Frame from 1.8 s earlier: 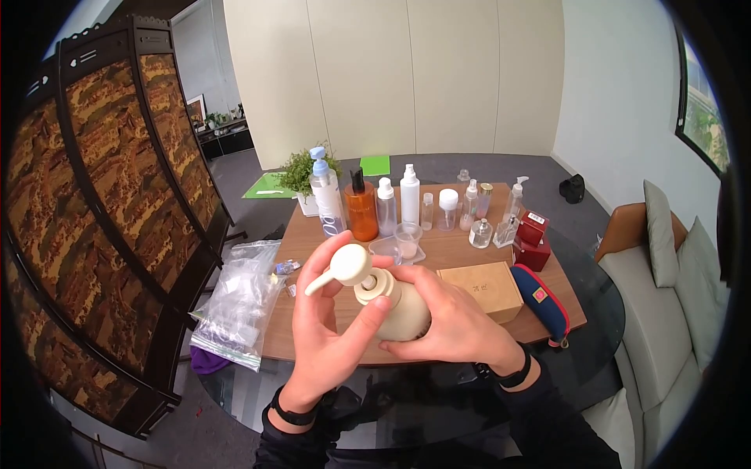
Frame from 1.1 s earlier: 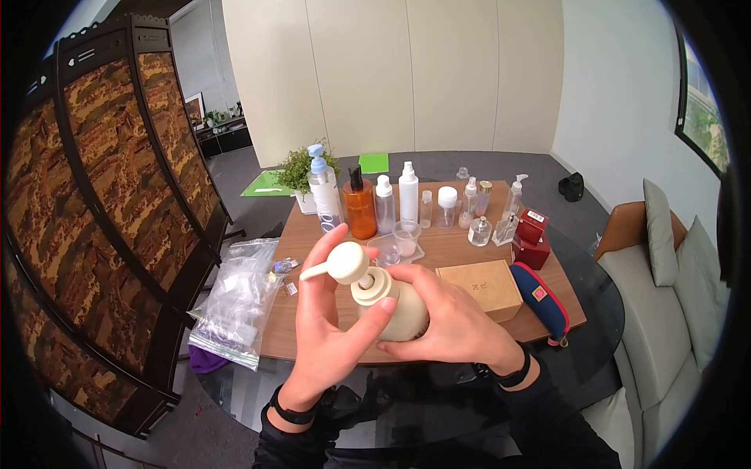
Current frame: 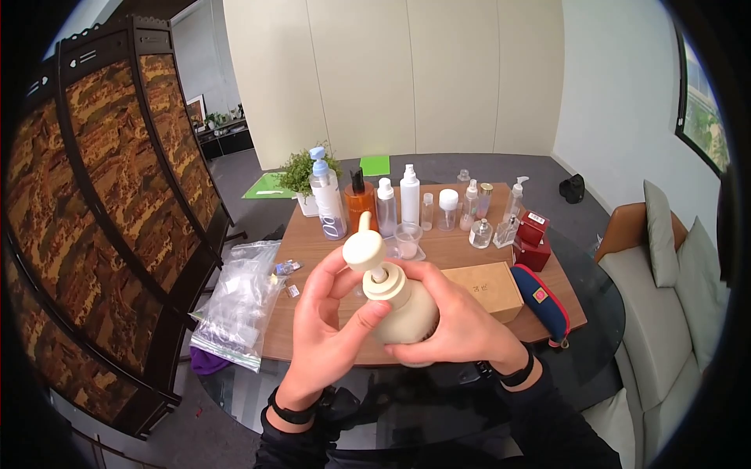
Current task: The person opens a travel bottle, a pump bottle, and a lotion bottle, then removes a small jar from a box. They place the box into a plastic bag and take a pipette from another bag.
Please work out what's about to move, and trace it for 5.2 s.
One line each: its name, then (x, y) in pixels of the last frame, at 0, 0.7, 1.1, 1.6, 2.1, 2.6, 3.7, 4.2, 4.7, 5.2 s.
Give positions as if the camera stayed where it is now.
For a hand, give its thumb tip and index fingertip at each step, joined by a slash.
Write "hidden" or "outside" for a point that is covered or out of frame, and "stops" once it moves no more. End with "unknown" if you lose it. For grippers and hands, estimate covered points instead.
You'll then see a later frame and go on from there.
cream lotion bottle: (408, 317) (410, 322) (408, 327) (409, 333) (418, 328) (446, 286) (430, 303) (429, 365) (436, 399) (444, 406)
cream pump head: (372, 263) (378, 262) (383, 262) (381, 269) (390, 259) (469, 156) (442, 169) (439, 240) (442, 274) (426, 289)
left hand: (392, 307)/(354, 242) (397, 311)/(350, 240) (398, 317)/(359, 246) (398, 320)/(358, 248) (403, 322)/(369, 246) (442, 347)/(415, 256) (430, 351)/(409, 274) (423, 392)/(404, 336) (441, 438)/(403, 370) outside/(407, 388)
right hand: (390, 351)/(392, 267) (392, 356)/(392, 272) (397, 368)/(388, 278) (400, 373)/(388, 282) (405, 357)/(403, 262) (484, 235)/(442, 223) (483, 289)/(478, 224) (457, 373)/(452, 313) (463, 406)/(446, 350) (471, 381)/(438, 361)

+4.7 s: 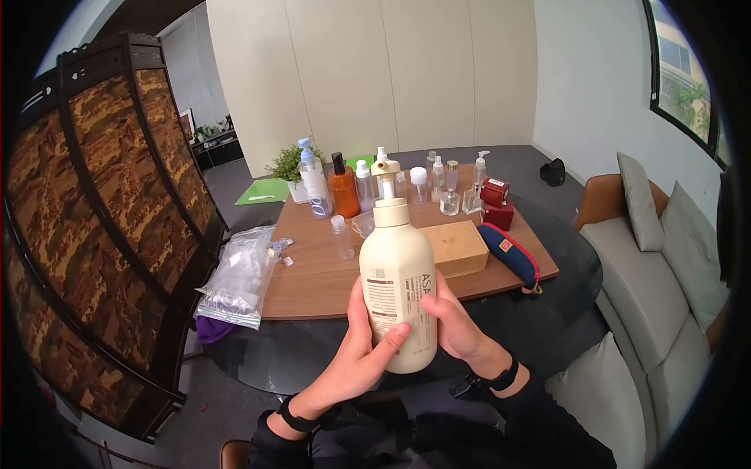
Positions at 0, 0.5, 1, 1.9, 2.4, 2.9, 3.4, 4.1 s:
cream lotion bottle: (399, 293) (409, 306) (407, 296) (420, 273) (433, 279) (430, 283) (425, 297) (419, 310)
cream pump head: (387, 188) (379, 203) (396, 197) (441, 192) (425, 177) (422, 181) (413, 193) (403, 223)
left hand: (407, 327)/(370, 272) (426, 371)/(374, 283) (425, 346)/(367, 278) (429, 332)/(393, 274) (437, 361)/(421, 304) (431, 362)/(420, 307) (432, 363)/(412, 289) (421, 339)/(401, 275)
right hand: (419, 293)/(404, 258) (429, 282)/(402, 274) (428, 280)/(410, 263) (407, 293)/(418, 252) (466, 268)/(404, 250) (460, 273)/(398, 256) (445, 299)/(401, 267) (429, 339)/(413, 280)

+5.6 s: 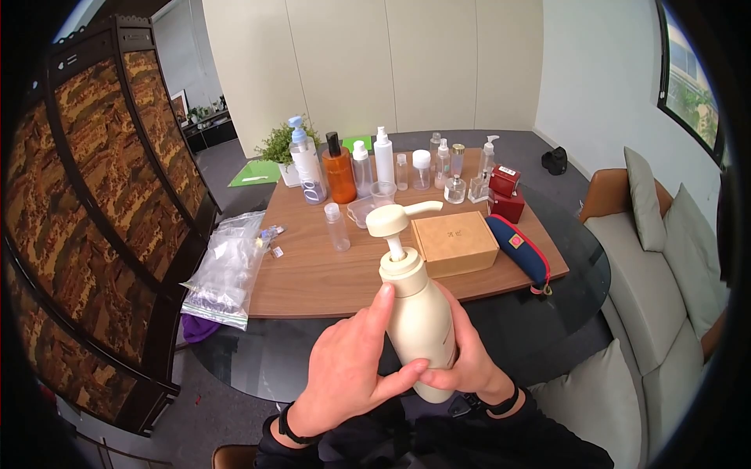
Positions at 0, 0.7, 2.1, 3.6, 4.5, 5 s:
cream lotion bottle: (421, 328) (408, 321) (391, 347) (400, 337) (389, 211) (380, 236)
cream pump head: (394, 239) (380, 253) (347, 247) (361, 229) (361, 109) (325, 144)
left hand: (425, 361)/(386, 281) (431, 352)/(378, 272) (342, 297)/(357, 246) (371, 303)/(358, 248) (377, 231)/(354, 195) (325, 179)/(336, 160)

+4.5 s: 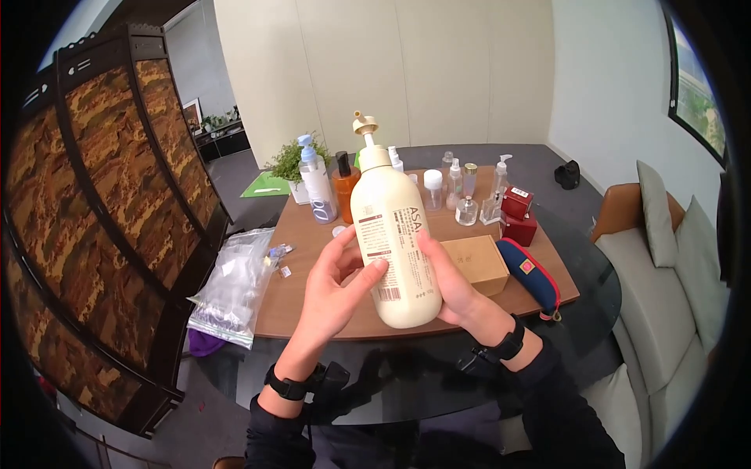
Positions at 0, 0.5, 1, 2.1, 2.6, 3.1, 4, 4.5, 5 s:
cream lotion bottle: (395, 244) (385, 271) (379, 292) (394, 296) (382, 291) (381, 296) (396, 288) (397, 272) (397, 281)
cream pump head: (367, 136) (330, 174) (335, 195) (319, 208) (327, 201) (319, 210) (338, 236) (280, 248) (274, 282)
left hand: (382, 265)/(360, 225) (329, 212)/(342, 189) (331, 218)/(349, 195) (335, 235)/(351, 190) (350, 230)/(345, 198) (330, 234)/(339, 198) (370, 265)/(321, 197) (330, 257)/(260, 203) (310, 312)/(227, 224)
right hand: (418, 231)/(383, 237) (414, 271)/(364, 287) (403, 313)/(362, 296) (432, 281)/(368, 322) (383, 326)/(366, 274) (394, 333)/(366, 285) (384, 324)/(380, 252) (396, 306)/(394, 239) (386, 316)/(385, 249)

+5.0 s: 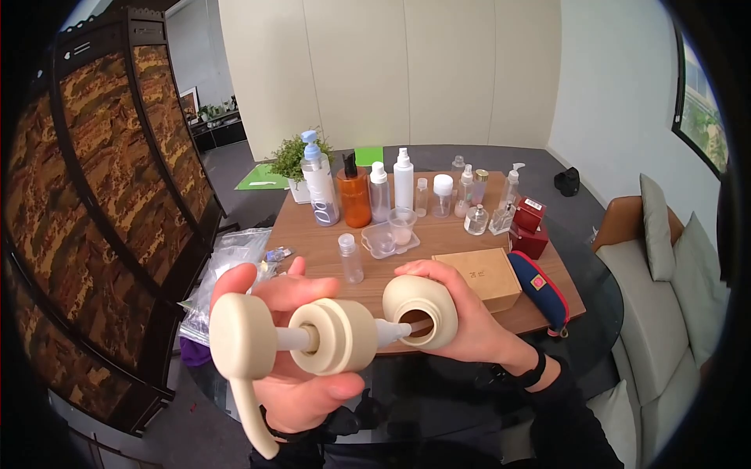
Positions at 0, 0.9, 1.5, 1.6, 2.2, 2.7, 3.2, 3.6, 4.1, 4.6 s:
cream lotion bottle: (420, 308) (435, 333) (435, 330) (435, 330) (436, 333) (437, 336) (424, 352) (417, 354) (424, 384) (426, 361)
cream pump head: (296, 338) (383, 289) (385, 279) (386, 275) (389, 277) (388, 280) (361, 320) (373, 268) (355, 321) (366, 308)
left hand: (354, 388)/(225, 250) (421, 336)/(370, 234) (409, 334)/(358, 220) (412, 329)/(356, 223) (411, 329)/(358, 223) (413, 329)/(346, 225) (442, 352)/(393, 234) (412, 316)/(387, 220) (430, 372)/(433, 246) (438, 346)/(437, 327)
right hand: (405, 343)/(410, 273) (417, 371)/(409, 284) unknown

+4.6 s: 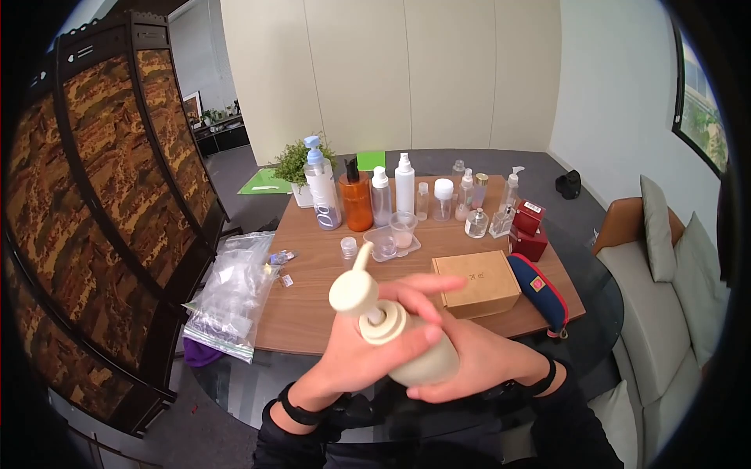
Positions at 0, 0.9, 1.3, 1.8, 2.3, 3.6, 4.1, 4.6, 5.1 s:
cream lotion bottle: (425, 358) (427, 373) (433, 382) (487, 296) (452, 357) (391, 343) (395, 312) (397, 341) (394, 338)
cream pump head: (366, 305) (369, 326) (372, 340) (514, 164) (445, 259) (343, 268) (350, 256) (369, 240) (340, 236)
left hand: (435, 340)/(435, 323) (437, 358)/(420, 347) (439, 385)/(442, 358) (487, 354)/(448, 250) (420, 308)/(397, 231) (338, 261)/(345, 233) (359, 256)/(347, 217) (380, 261)/(369, 227) (356, 252)/(338, 232)
right hand: (414, 396)/(398, 321) (416, 404)/(393, 345) (431, 416)/(397, 365) (493, 308)/(473, 249) (446, 364)/(440, 304) (375, 369)/(373, 297) (377, 342)/(394, 270) (426, 281)/(375, 290) (396, 319)/(371, 297)

